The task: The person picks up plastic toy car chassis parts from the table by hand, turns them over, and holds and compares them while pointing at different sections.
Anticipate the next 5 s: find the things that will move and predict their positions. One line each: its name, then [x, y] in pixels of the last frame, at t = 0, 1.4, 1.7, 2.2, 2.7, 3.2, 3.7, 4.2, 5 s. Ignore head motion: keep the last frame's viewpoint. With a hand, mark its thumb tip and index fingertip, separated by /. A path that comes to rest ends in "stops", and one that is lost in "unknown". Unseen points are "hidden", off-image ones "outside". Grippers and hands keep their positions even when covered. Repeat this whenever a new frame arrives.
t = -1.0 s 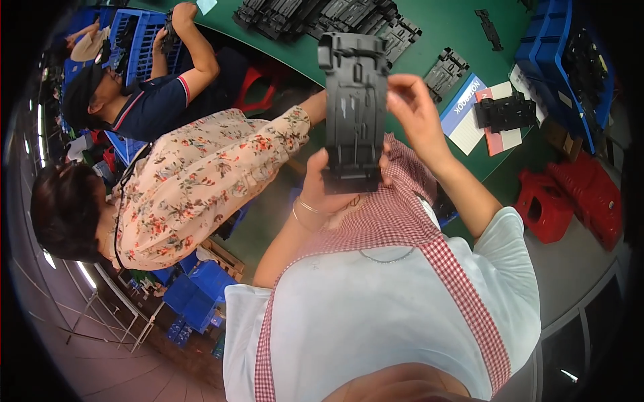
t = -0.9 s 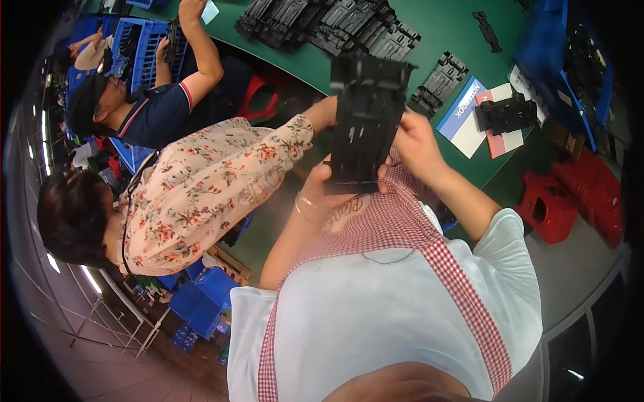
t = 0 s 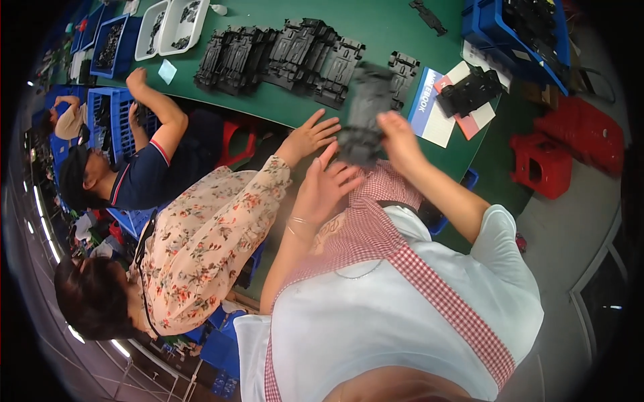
black plastic toy car chassis: [366, 114] [380, 75] stops
black plastic toy car chassis: [298, 50] [296, 56] [288, 85] [305, 171] [293, 181] [293, 176] [302, 166] [294, 172] [294, 170]
left hand: [320, 158]/[341, 149] [329, 174]/[339, 162] [325, 174]/[337, 163] [302, 168]/[354, 147] [296, 171]/[352, 148] [296, 168]/[351, 146] unknown
right hand: [382, 115]/[378, 119] [308, 51]/[315, 58] [313, 64]/[320, 75] [340, 122]/[339, 131] stops

